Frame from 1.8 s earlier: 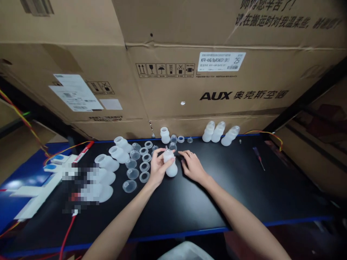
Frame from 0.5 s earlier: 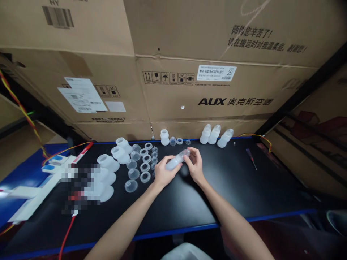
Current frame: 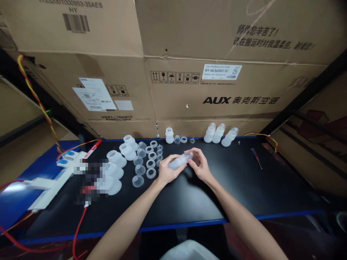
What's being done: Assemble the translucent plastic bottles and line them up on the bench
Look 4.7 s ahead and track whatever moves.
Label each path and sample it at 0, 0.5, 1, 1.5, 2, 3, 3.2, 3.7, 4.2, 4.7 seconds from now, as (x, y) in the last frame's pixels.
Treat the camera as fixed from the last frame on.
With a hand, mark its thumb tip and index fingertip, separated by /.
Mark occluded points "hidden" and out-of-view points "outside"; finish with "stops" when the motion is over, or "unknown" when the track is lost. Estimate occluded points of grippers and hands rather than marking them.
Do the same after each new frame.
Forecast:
translucent bottle with collar and spout: (178, 162) (181, 166) (184, 162) (233, 149) (234, 140) (233, 134) stops
clear dome cap: (189, 156) (190, 156) (193, 153) (239, 143) (239, 135) (237, 127) stops
translucent screw ring: (184, 139) (184, 139) (184, 139) (184, 139) (184, 139) (184, 139) (185, 140) (183, 154) (189, 160) (192, 166)
clear pointed nipple: (192, 140) (192, 140) (192, 140) (192, 140) (192, 140) (192, 140) (193, 143) (195, 151) (191, 159) (188, 165)
left hand: (185, 164)/(180, 157) (187, 165)/(184, 158) (188, 166)/(183, 152) (188, 169)/(188, 154) (189, 170)/(189, 157) (190, 152)/(190, 142) (191, 152)/(190, 143) (183, 153)/(182, 150) (190, 163)/(189, 155) (193, 173)/(190, 163)
right hand: (188, 159)/(190, 152) (191, 160)/(189, 153) (190, 155)/(192, 148) (233, 144)/(242, 138) (229, 143)/(239, 139) (195, 145)/(192, 138) (194, 145)/(191, 139) (194, 150)/(194, 150) (187, 160)/(188, 153) (185, 164)/(185, 156)

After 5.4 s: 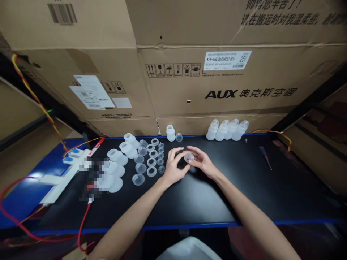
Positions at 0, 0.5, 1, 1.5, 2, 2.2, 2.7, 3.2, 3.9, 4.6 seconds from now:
translucent bottle body: (171, 133) (171, 133) (171, 133) (171, 133) (171, 133) (171, 133) (171, 133) (171, 133) (173, 132) (179, 166)
clear dome cap: (179, 137) (179, 137) (179, 137) (179, 137) (179, 137) (180, 135) (183, 151) stops
translucent screw ring: (189, 158) (202, 170) (205, 177) (205, 179) (198, 149) (200, 144) (198, 151) (196, 153) (195, 152) (195, 163)
clear pointed nipple: (189, 157) (203, 169) (206, 178) (205, 179) (197, 147) (199, 143) (197, 148) (193, 150) (194, 150) (198, 162)
left hand: (189, 163)/(188, 153) (190, 167)/(193, 160) (196, 170)/(197, 170) (197, 170)/(199, 172) (190, 158)/(191, 153) (187, 147)/(186, 136) (184, 154)/(187, 147) (183, 155)/(183, 147) (175, 134)/(172, 129) (178, 167)/(181, 161)
right hand: (189, 162)/(187, 147) (210, 171)/(188, 144) (212, 181)/(185, 149) (215, 180)/(189, 155) (202, 151)/(196, 143) (203, 144)/(199, 140) (194, 151)/(193, 144) (192, 154)/(192, 149) (191, 153)/(191, 149) (197, 163)/(199, 159)

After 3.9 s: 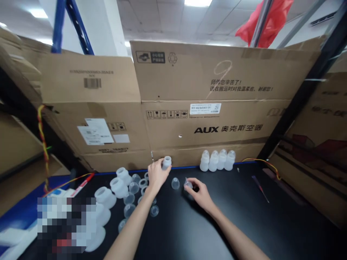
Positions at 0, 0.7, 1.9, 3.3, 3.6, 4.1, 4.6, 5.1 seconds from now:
translucent bottle body: (166, 163) (172, 203) (164, 205) (173, 211) (176, 213) (157, 195) (161, 202) (163, 206)
clear dome cap: (175, 183) (175, 183) (175, 183) (175, 183) (175, 183) (177, 187) (180, 191) (180, 195)
translucent screw ring: (189, 186) (190, 197) (180, 199) (188, 207) (180, 199) (168, 185) (173, 195) (175, 199)
clear pointed nipple: (187, 183) (191, 197) (182, 198) hidden hidden (170, 182) (177, 192) hidden
left hand: (168, 165)/(165, 160) (171, 205)/(174, 197) (169, 212)/(169, 195) (177, 215)/(177, 205) (177, 223)/(178, 217) (161, 195)/(159, 191) (166, 200)/(165, 197) (164, 198)/(163, 200)
right hand: (184, 186)/(185, 182) (190, 199)/(192, 194) (180, 204)/(177, 193) (182, 194)/(185, 208) (178, 197)/(183, 212) (175, 190)/(172, 181) (181, 196)/(180, 186) (179, 199)/(177, 189)

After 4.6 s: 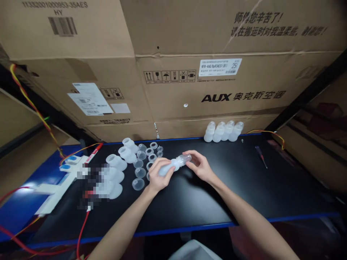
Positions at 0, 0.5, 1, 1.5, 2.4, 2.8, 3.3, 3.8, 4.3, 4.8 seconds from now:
translucent bottle body: (169, 168) (171, 170) (180, 161) (201, 148) (197, 135) (197, 135) (197, 138) (199, 135) stops
clear dome cap: (185, 159) (186, 162) (193, 153) (204, 140) (198, 128) (198, 128) (190, 137) (201, 128) stops
translucent screw ring: (179, 162) (181, 165) (188, 156) (203, 143) (198, 131) (198, 131) (194, 137) (200, 131) stops
left hand: (173, 166)/(172, 164) (171, 165)/(170, 166) (183, 171)/(179, 161) (173, 163)/(172, 164) (171, 161)/(172, 159) (167, 159)/(169, 157) (162, 156)/(164, 155) (166, 159)/(168, 159) (170, 161)/(172, 162) (154, 153)/(160, 153)
right hand: (187, 163)/(186, 154) (185, 166)/(183, 157) (190, 156)/(193, 148) (201, 145)/(208, 136) (194, 152)/(193, 145) (197, 149)/(197, 143) (194, 148)/(192, 142) (196, 145)/(195, 135) (198, 146)/(194, 139) (183, 158)/(179, 154)

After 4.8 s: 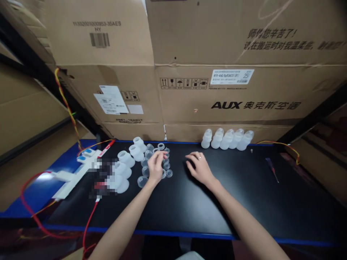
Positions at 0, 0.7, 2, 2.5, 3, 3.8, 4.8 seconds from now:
translucent screw ring: (162, 173) (162, 168) (181, 167) (179, 167) (178, 172) (172, 166) (184, 169)
clear pointed nipple: (169, 173) (174, 169) (184, 166) (181, 165) (182, 169) (176, 163) hidden
translucent bottle body: (119, 185) (119, 185) (119, 185) (119, 185) (119, 185) (181, 163) (191, 174)
left hand: (162, 153)/(167, 153) (165, 170)/(165, 165) (184, 173)/(182, 164) (182, 171)/(184, 162) (182, 171)/(183, 166) (183, 168)/(181, 163) (184, 174)/(185, 167)
right hand: (189, 161)/(185, 157) (176, 169)/(174, 169) (184, 180)/(192, 148) (187, 167)/(183, 157) (139, 188)/(129, 181) (171, 169)/(181, 151) (188, 180)/(187, 164)

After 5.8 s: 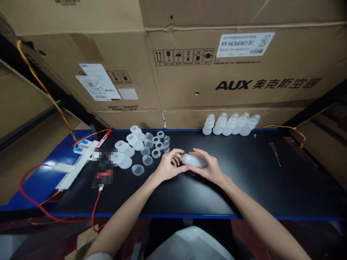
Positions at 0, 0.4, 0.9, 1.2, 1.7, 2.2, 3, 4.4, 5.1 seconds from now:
translucent screw ring: (184, 159) (185, 166) (189, 154) (196, 148) (188, 152) (181, 159) (184, 151) (203, 123) (205, 123)
clear pointed nipple: hidden hidden (183, 150) (192, 141) (181, 149) (176, 157) hidden hidden hidden
translucent bottle body: (195, 162) (196, 169) (198, 163) (203, 159) (198, 159) (194, 164) (193, 161) (201, 128) (204, 127)
clear dome cap: (147, 160) (147, 160) (145, 154) (143, 151) (162, 152) (173, 156) (181, 147) (203, 120) (206, 119)
left hand: (188, 166)/(185, 153) (189, 174)/(191, 163) (163, 150)/(160, 146) (151, 151)/(147, 150) (163, 154)/(161, 149) (178, 161)/(177, 153) (187, 161)/(185, 146) (202, 134)/(197, 129) (179, 149)/(182, 144)
right hand: (189, 170)/(192, 150) (191, 178)/(189, 155) (193, 156)/(192, 152) (199, 149)/(196, 147) (192, 164)/(192, 150) (189, 170)/(188, 157) (191, 160)/(189, 152) (196, 154)/(195, 149) (189, 165)/(185, 161)

